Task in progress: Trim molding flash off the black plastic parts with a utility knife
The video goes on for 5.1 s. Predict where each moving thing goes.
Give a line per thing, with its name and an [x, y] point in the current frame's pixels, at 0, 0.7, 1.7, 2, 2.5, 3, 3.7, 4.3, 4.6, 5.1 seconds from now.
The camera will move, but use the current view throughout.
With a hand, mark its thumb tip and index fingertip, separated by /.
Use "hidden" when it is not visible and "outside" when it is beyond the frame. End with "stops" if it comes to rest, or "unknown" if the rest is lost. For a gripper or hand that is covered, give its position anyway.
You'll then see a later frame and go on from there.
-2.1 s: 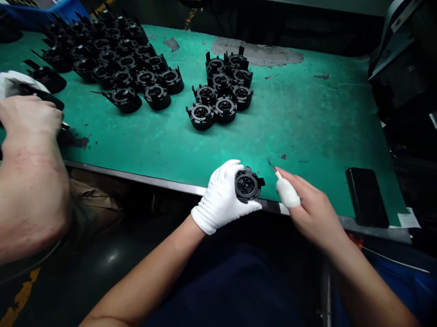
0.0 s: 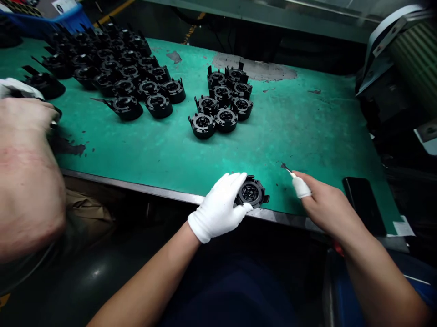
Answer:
slim utility knife: [292, 174] [271, 203] [284, 200] [267, 201] [258, 198] [259, 198] [262, 197] [267, 188] [268, 202] [263, 204]
left hand: [249, 204]/[249, 177] [272, 217]/[258, 173] [274, 215]/[261, 174] [262, 225]/[259, 164] [269, 212]/[251, 167] [270, 210]/[253, 168] [270, 212]/[250, 169] [270, 212]/[250, 169] [272, 215]/[250, 169] [273, 214]/[251, 169]
right hand: [297, 186]/[290, 174] [287, 215]/[271, 200] [292, 213]/[282, 201] [281, 209]/[268, 202] [271, 206]/[261, 199] [272, 206]/[261, 199] [277, 206]/[266, 198] [280, 200]/[271, 192] [277, 212]/[270, 211] [272, 219]/[263, 212]

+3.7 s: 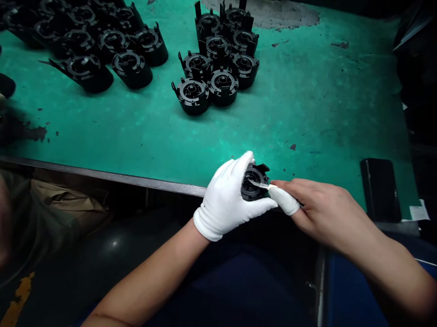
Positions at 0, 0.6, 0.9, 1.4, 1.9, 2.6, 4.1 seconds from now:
slim utility knife: [267, 187] [273, 176] [274, 192] [268, 195] [271, 193] [284, 182] [273, 180]
left hand: [278, 206]/[254, 154] [277, 206]/[254, 155] [280, 210]/[255, 155] [281, 209]/[256, 155] [278, 208]/[256, 156] [279, 210]/[258, 157] [275, 213]/[242, 168]
right hand: [285, 199]/[271, 188] [289, 191]/[277, 180] [285, 205]/[276, 202] [277, 212]/[267, 203] [284, 210]/[269, 200] [303, 195]/[280, 184] [278, 187]/[265, 171]

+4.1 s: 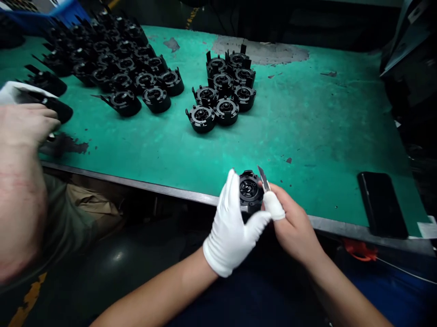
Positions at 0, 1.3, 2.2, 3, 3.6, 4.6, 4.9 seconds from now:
black round plastic part: [249, 191] [255, 184] [251, 187] [252, 187] [253, 185] [257, 189] [251, 184]
slim utility knife: [267, 187] [275, 194] [273, 188] [273, 198] [270, 189] [282, 194] [277, 195]
left hand: [269, 218]/[239, 176] [277, 204]/[257, 168] [271, 206]/[253, 165] [274, 206]/[255, 169] [273, 200]/[255, 168] [280, 209]/[260, 177] [265, 209]/[262, 170]
right hand: [271, 194]/[260, 180] [296, 208]/[278, 194] [288, 198]/[273, 188] [285, 209]/[269, 198] [282, 197]/[272, 186] [292, 204]/[281, 195] [294, 199]/[278, 192]

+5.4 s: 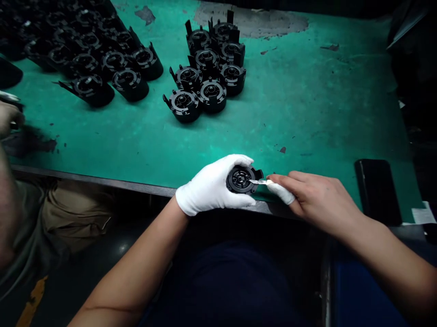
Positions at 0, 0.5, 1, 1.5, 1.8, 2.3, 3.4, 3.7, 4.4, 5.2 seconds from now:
black round plastic part: [241, 180] [243, 181] [242, 184] [242, 184] [219, 169] [238, 180] [239, 180] [240, 180] [230, 184] [238, 181]
slim utility knife: [266, 183] [262, 200] [261, 194] [262, 198] [286, 185] [264, 182] [256, 179] [256, 177] [261, 191] [255, 196]
left hand: [257, 206]/[254, 165] [267, 206]/[247, 170] [267, 205]/[247, 170] [261, 204]/[249, 159] [230, 178]/[213, 137] [260, 205]/[242, 153] [258, 192]/[239, 154] [259, 192]/[239, 154] [247, 205]/[237, 153] [252, 202]/[245, 155]
right hand: [287, 190]/[271, 180] [282, 215]/[260, 200] [280, 211]/[259, 196] [285, 207]/[262, 201] [303, 200]/[280, 185] [276, 186]/[263, 179] [268, 186]/[258, 176] [269, 184]/[259, 175] [279, 202]/[262, 192] [278, 206]/[256, 193]

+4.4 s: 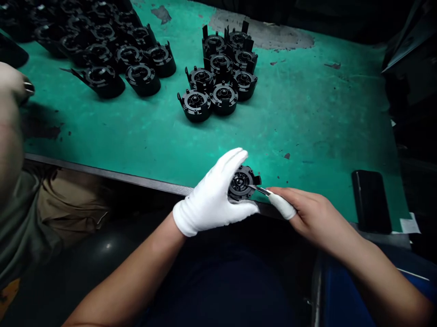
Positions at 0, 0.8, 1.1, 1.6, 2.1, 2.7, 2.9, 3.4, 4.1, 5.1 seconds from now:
black round plastic part: [241, 183] [247, 181] [247, 183] [242, 185] [241, 186] [230, 181] [216, 172] [218, 169] [218, 169] [248, 211]
slim utility knife: [267, 193] [261, 197] [260, 194] [270, 199] [241, 235] [326, 207] [282, 193] [256, 162] [250, 166] [263, 224]
left hand: [254, 205]/[250, 154] [259, 203]/[256, 157] [257, 205]/[260, 158] [257, 203]/[239, 158] [256, 204]/[229, 162] [230, 191]/[232, 157] [206, 171]/[183, 136] [233, 181]/[214, 147] [231, 180]/[215, 147] [248, 210]/[247, 197]
right hand: [285, 204]/[267, 193] [282, 208]/[262, 194] [285, 207]/[262, 193] [268, 210]/[258, 212] [240, 243]/[231, 250] [322, 214]/[308, 208] [283, 202]/[271, 190] [265, 172]/[256, 163] [266, 173]/[255, 163] [274, 231]/[252, 227]

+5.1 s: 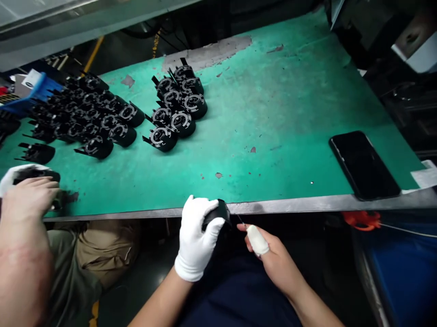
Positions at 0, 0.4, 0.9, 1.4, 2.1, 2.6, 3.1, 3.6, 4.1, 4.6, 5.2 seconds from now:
black round plastic part: [217, 219] [216, 213] [218, 212] [223, 226] [202, 228] [207, 221] [205, 219] [205, 218] [205, 220] stops
slim utility knife: [246, 226] [233, 218] [232, 215] [243, 232] [236, 225] [223, 220] stops
left hand: [220, 218]/[217, 205] [218, 217]/[216, 202] [218, 215]/[217, 201] [221, 225]/[219, 211] [212, 231]/[203, 209] [215, 222]/[206, 207] [215, 225]/[208, 208] [214, 224]/[208, 209] [216, 223]/[214, 216] [216, 226]/[217, 222] [216, 227]/[217, 226]
right hand: [253, 230]/[238, 231] [237, 221]/[234, 235] [236, 218]/[241, 235] [234, 240]/[231, 215] [238, 227]/[223, 227] [226, 225]/[213, 222] [226, 221]/[214, 224] [226, 220]/[220, 235] stops

